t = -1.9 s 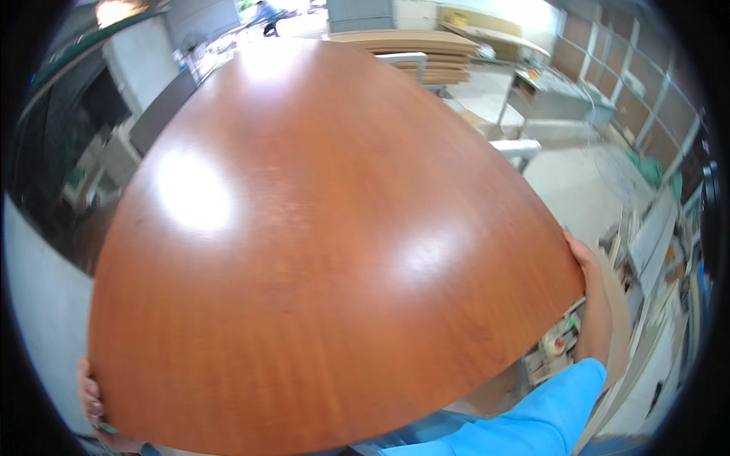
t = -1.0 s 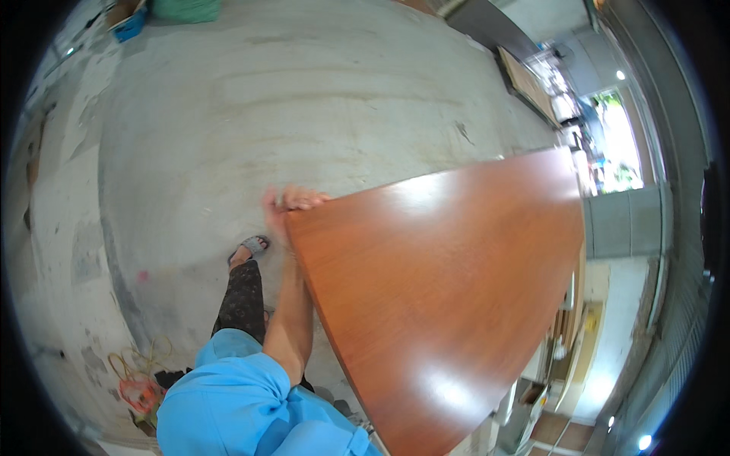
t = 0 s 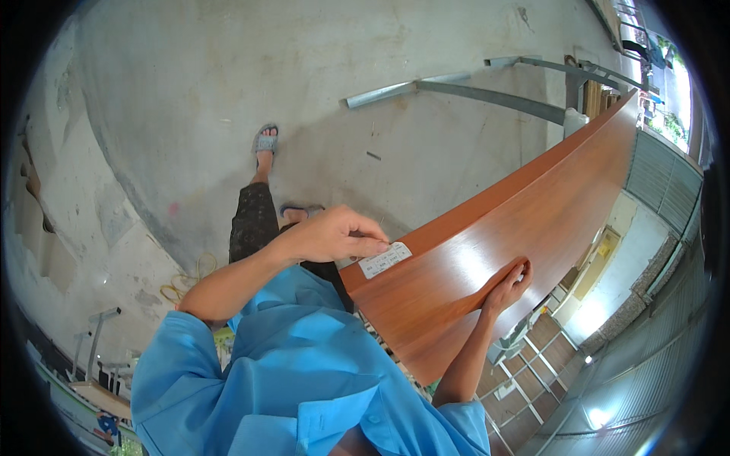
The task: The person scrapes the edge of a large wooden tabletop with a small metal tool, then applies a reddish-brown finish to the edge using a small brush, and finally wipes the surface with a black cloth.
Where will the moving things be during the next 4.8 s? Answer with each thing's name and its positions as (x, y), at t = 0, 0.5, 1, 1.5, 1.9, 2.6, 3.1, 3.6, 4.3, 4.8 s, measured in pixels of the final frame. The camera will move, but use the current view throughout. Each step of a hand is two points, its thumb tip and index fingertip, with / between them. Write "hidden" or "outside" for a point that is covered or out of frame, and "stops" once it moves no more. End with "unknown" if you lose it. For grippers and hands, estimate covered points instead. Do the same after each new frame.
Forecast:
small metal scraper blade: (373, 155) (373, 155) (373, 155) (373, 155) (373, 155) (373, 155) (373, 155) (375, 153) (381, 128) (334, 218)
left hand: (381, 251)/(384, 248) (406, 245)/(394, 242) (438, 233)/(444, 201) (431, 202)/(438, 175) (376, 286)/(413, 267) (412, 357)/(439, 354) (361, 269)/(361, 263) (379, 151)/(380, 148) (374, 126)/(376, 119) (332, 215)/(331, 211)
right hand: (519, 266)/(528, 260) (516, 272)/(525, 267) (513, 269)/(524, 264) (500, 257)/(516, 258) (376, 341)/(413, 337) (418, 368)/(430, 375) (319, 276)/(317, 272) (286, 247)/(285, 243) (281, 253)/(279, 250) (289, 271)/(289, 270)

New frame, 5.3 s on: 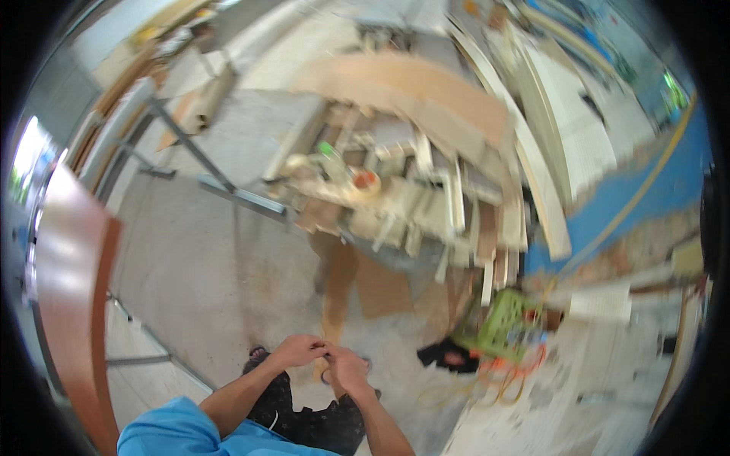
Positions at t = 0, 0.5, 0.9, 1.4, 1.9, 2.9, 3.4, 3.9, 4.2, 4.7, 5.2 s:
small metal scraper blade: (281, 308) (313, 215) (226, 141) (138, 114) (160, 89) (77, 168) (79, 173) (71, 173) stops
left hand: (326, 353)/(321, 347) (99, 252)/(88, 240) (106, 250)/(94, 243) (104, 267)/(89, 279) (99, 222)/(84, 237) (75, 181)/(70, 185) (77, 180)/(71, 187) stops
right hand: (324, 359)/(325, 345) (293, 219)/(300, 234) (198, 139)/(199, 150) (116, 116)/(121, 125) (140, 87)/(142, 91) (75, 173)/(75, 171) (78, 166)/(81, 169) (72, 173)/(74, 176) stops

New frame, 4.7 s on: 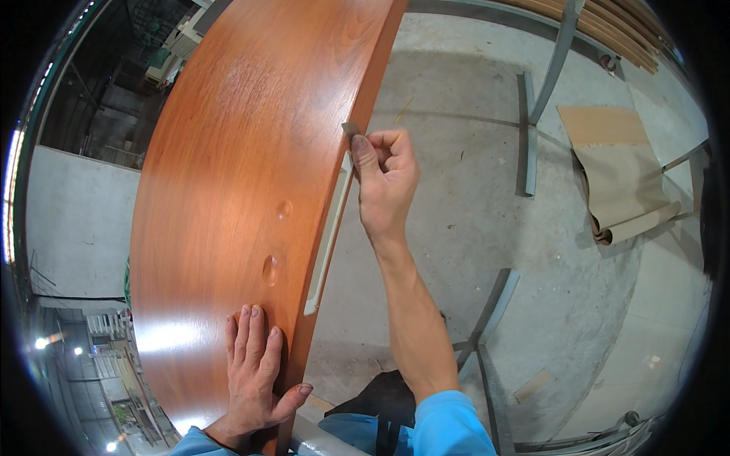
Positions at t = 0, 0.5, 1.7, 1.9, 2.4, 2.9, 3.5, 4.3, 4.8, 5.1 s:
small metal scraper blade: (351, 132) (344, 162) (321, 286) (318, 286) (332, 273) (330, 275) (314, 343) (340, 368) (386, 396) outside
left hand: (309, 387)/(277, 327) (309, 388)/(275, 325) (296, 387)/(279, 337) (279, 373)/(274, 329) (277, 371)/(274, 327) (267, 362)/(264, 323) (255, 359)/(252, 324) (244, 358)/(242, 325) outside outside
right hand: (356, 135)/(363, 149) (347, 166)/(358, 180) (318, 289)/(336, 288) (317, 291)/(331, 291) (335, 269)/(340, 272) (331, 282)/(344, 283) (311, 349)/(327, 342) (337, 375)/(343, 363) (384, 398)/(389, 398) outside

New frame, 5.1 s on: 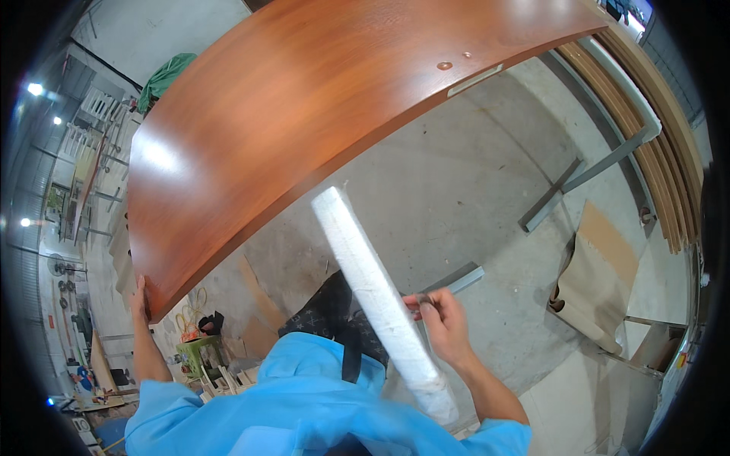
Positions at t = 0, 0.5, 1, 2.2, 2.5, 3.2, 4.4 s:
small metal scraper blade: (423, 300) (446, 312) (483, 297) (520, 143) (511, 156) (436, 241) (435, 265)
left hand: (141, 276)/(143, 285) (151, 300)/(172, 304) (204, 375)/(223, 363) (318, 270)/(304, 240) (320, 271)/(305, 242) (309, 272)/(299, 243) (330, 265)/(318, 239)
right hand: (421, 303)/(421, 306) (446, 317)/(443, 314) (478, 301)/(472, 304) (519, 153)/(516, 153) (513, 165)/(510, 168) (446, 238)/(453, 236) (438, 267)/(441, 268)

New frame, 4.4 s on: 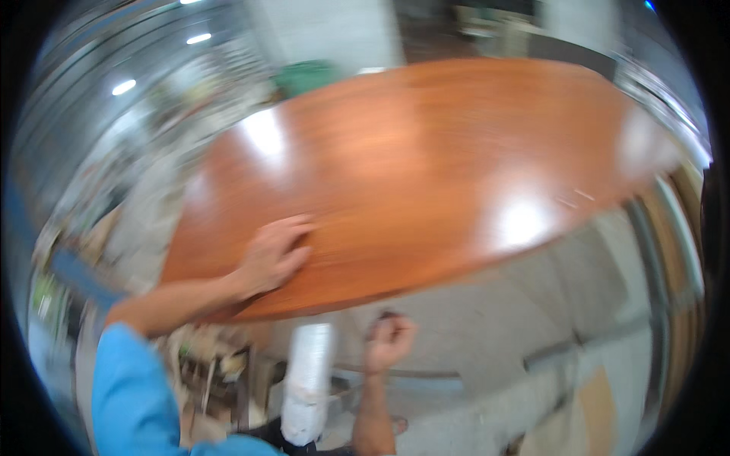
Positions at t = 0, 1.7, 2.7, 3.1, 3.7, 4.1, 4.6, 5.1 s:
large reddish-brown wooden panel: (411, 177) (411, 177) (411, 177) (411, 177) (411, 177) (411, 177) (411, 177) (534, 143)
small metal scraper blade: (387, 317) hidden outside outside (662, 369) (702, 202) (688, 183) (676, 168)
left hand: (300, 253)/(304, 230) (218, 309)/(225, 288) (182, 312)/(184, 295) (397, 444)/(404, 430) (591, 260)/(575, 261) (614, 190)/(595, 205) (600, 184)/(579, 197) (601, 185)/(578, 200)
right hand: (388, 321)/(390, 323) (85, 230)/(87, 224) outside outside (661, 375)/(658, 374) (704, 210)/(706, 198) (674, 117)/(674, 118) (680, 170)/(677, 174)

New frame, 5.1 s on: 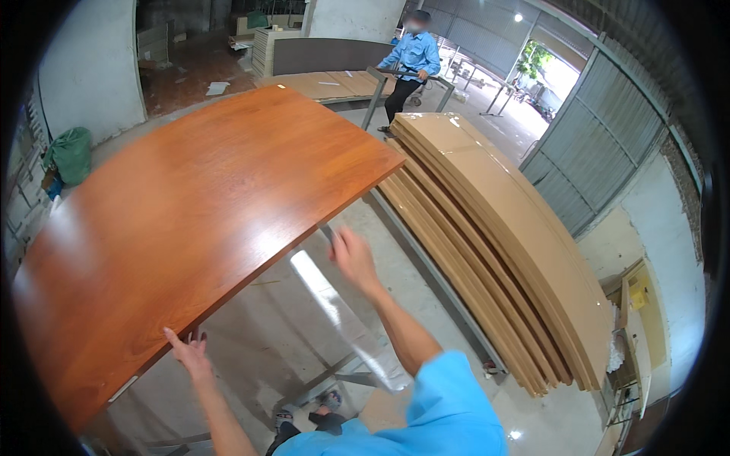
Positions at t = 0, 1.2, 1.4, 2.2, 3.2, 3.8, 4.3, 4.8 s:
large reddish-brown wooden panel: (194, 217) (215, 260) (214, 297) (116, 356) stops
small metal scraper blade: (330, 235) (415, 356) (423, 360) hidden (215, 451) (181, 444) (150, 447) (115, 455)
left hand: (163, 327)/(172, 327) (168, 376)/(175, 369) (174, 411)/(184, 404) (189, 449)/(176, 437) unknown
right hand: (336, 238)/(333, 243) (408, 363)/(416, 357) (412, 364)/(417, 362) (353, 357)/(358, 353) (214, 444)/(213, 446) (178, 445)/(177, 435) (152, 446)/(146, 443) (120, 452)/(108, 448)

